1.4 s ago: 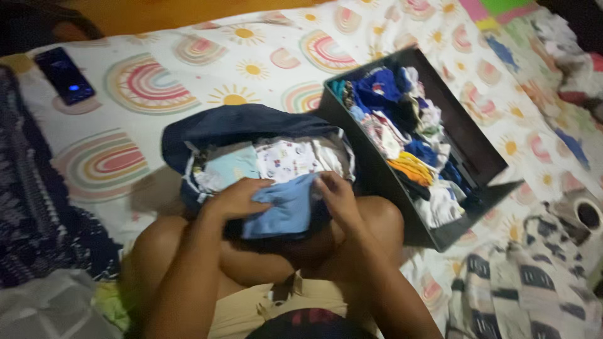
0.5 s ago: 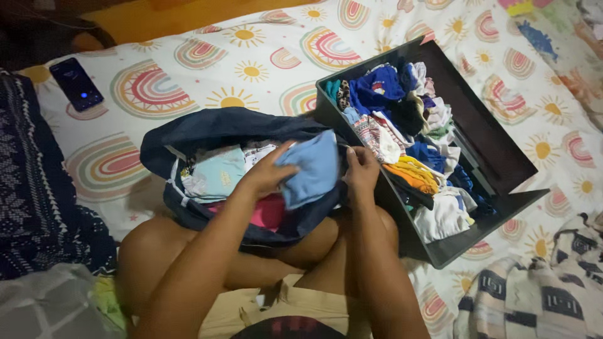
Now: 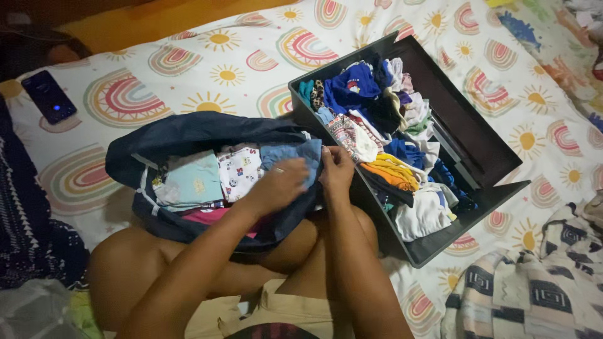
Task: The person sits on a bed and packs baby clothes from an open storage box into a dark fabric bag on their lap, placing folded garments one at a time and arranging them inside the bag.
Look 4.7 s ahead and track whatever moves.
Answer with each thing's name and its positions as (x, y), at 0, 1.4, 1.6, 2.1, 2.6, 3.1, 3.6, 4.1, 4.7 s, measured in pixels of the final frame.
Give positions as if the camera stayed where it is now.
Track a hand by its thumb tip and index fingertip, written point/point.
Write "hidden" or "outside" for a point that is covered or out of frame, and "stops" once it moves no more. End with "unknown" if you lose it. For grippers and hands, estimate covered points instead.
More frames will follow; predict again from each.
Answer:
navy fabric bag: (219, 181) (225, 171) (231, 173) (218, 177) stops
light blue folded garment: (290, 158) (303, 164) (288, 165) stops
plain white folded garment: (423, 212) (423, 212) (423, 212) (423, 212) (417, 214) (465, 186) (411, 120) (380, 145) (386, 146)
left hand: (304, 186)/(306, 168) (308, 178)/(309, 152) (289, 190)/(289, 161) (244, 188)/(248, 161) (210, 173)/(209, 155) (210, 171)/(208, 151) (206, 173)/(205, 156) (206, 174)/(204, 156) (229, 202)/(218, 164)
right hand: (325, 147)/(324, 151) (318, 154)/(323, 151) (322, 155)/(328, 152) (377, 182)/(396, 180) (412, 214)/(421, 210) (465, 197)/(489, 171) (422, 129)/(417, 130) (390, 144)/(428, 143) (234, 200)/(225, 166)

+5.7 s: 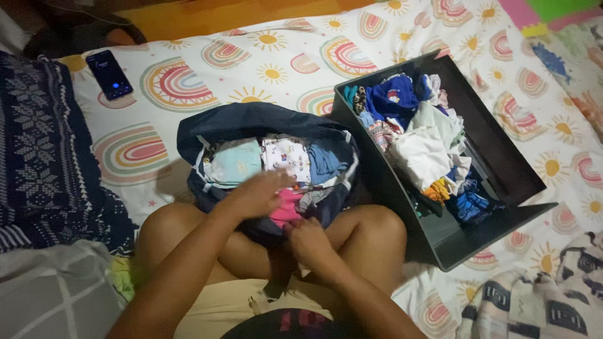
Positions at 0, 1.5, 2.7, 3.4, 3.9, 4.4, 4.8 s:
navy fabric bag: (269, 174) (274, 174) (279, 171) (268, 169) (261, 183) (266, 187) (272, 182)
left hand: (282, 202)/(296, 180) (341, 210)/(340, 203) (223, 201)/(228, 198) (199, 180)/(210, 167) (203, 244)/(208, 226) (244, 256)/(248, 216) (252, 247)/(235, 236)
right hand: (286, 245)/(288, 233) (347, 223)/(339, 211) (352, 189)/(350, 187) (373, 172)/(366, 169) (372, 214)/(378, 208) (339, 219)/(343, 202) (325, 237)/(331, 217)

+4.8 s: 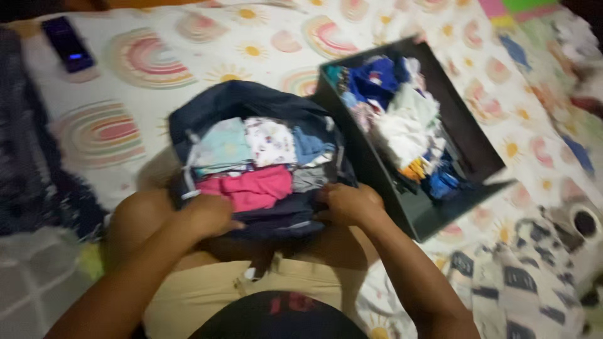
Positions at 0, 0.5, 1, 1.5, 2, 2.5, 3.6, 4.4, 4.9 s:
plain white folded garment: (400, 137) (392, 130) (411, 136) (285, 172) (282, 202) (243, 179) (228, 182) (231, 189) (245, 199)
left hand: (242, 230)/(222, 219) (233, 202)/(232, 182) (245, 210)/(244, 194) (260, 177)/(277, 169) (276, 213)/(280, 198) (203, 233)/(210, 231) (212, 235)/(218, 234) (238, 207)/(239, 197) (247, 199)/(248, 178)
right hand: (315, 217)/(320, 198) (387, 150)/(402, 125) (427, 134)/(417, 133) (305, 195)/(289, 170) (290, 204)/(290, 173) (258, 173)/(255, 148) (220, 206)/(204, 191) (264, 214)/(259, 207) (278, 263)/(269, 231)

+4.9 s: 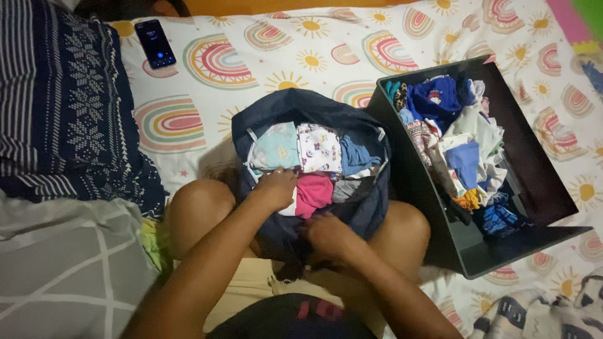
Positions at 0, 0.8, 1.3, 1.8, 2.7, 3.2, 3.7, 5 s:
navy fabric bag: (311, 174) (307, 179) (299, 173) (304, 176) (302, 170) (294, 169) (297, 166) (302, 175)
plain white folded garment: (285, 201) (284, 196) (285, 199) (275, 186) (275, 186) hidden hidden hidden
periwinkle blue and white garment: (463, 164) (463, 164) (463, 164) (453, 149) (384, 158) (270, 185) stops
left hand: (287, 201)/(291, 181) (279, 195)/(291, 173) (295, 201)/(298, 182) (275, 191)/(274, 187) (233, 206)/(239, 198) (215, 208)/(215, 198) (217, 210)/(216, 197) (232, 213)/(233, 201)
right hand: (310, 267)/(305, 235) (304, 273)/(306, 266) (358, 208)/(364, 195) (442, 157)/(467, 146) (412, 156)/(393, 146) (259, 205)/(255, 182) (279, 210)/(259, 200) (439, 171)/(462, 151)

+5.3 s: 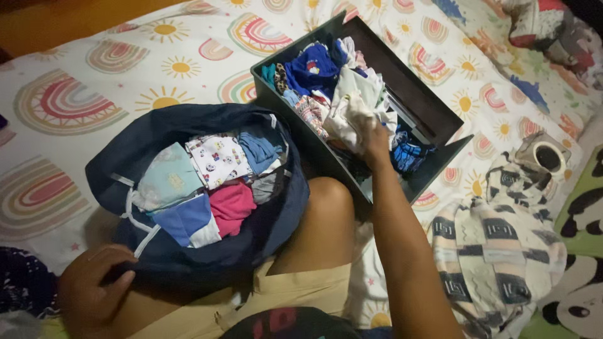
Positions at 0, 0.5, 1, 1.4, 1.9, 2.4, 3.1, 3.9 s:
white garment with colorful print: (351, 121) (351, 120) (350, 123) (349, 111) (221, 165) (211, 209) (203, 214) (215, 212)
white garment with gray print: hidden hidden hidden hidden (310, 149) (281, 138) stops
right hand: (368, 121)/(364, 117) (358, 124)/(363, 114) (366, 130)/(367, 139) (365, 112)/(378, 97) (247, 143)/(253, 119) (261, 194)/(257, 176) (237, 206)/(224, 189) (316, 148)/(318, 131)

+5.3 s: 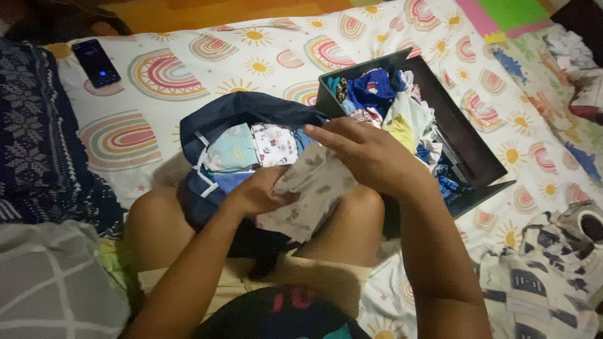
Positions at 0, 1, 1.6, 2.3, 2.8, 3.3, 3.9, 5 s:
navy fabric bag: (254, 169) (254, 169) (261, 157) (264, 154) (266, 156) (269, 162) (266, 168) (266, 155)
white garment with gray print: (309, 191) (278, 176) (286, 180) (234, 184) (238, 182) (244, 185) stops
pale yellow folded garment: (401, 132) (401, 132) (401, 132) (401, 132) (401, 132) (401, 132) (401, 132) (268, 149)
left hand: (296, 198)/(302, 172) (271, 175)/(270, 159) (219, 223)/(220, 223) (217, 225)/(223, 224) (234, 228)/(240, 227) (231, 211)/(236, 196) (257, 219)/(261, 211) (210, 222)/(224, 217)
right hand: (337, 156)/(308, 128) (301, 185)/(324, 151) (295, 178)/(294, 172) (237, 191)/(234, 185) (240, 212)/(226, 197) (316, 232)/(313, 213) (391, 150)/(398, 140) (280, 166)/(276, 149)

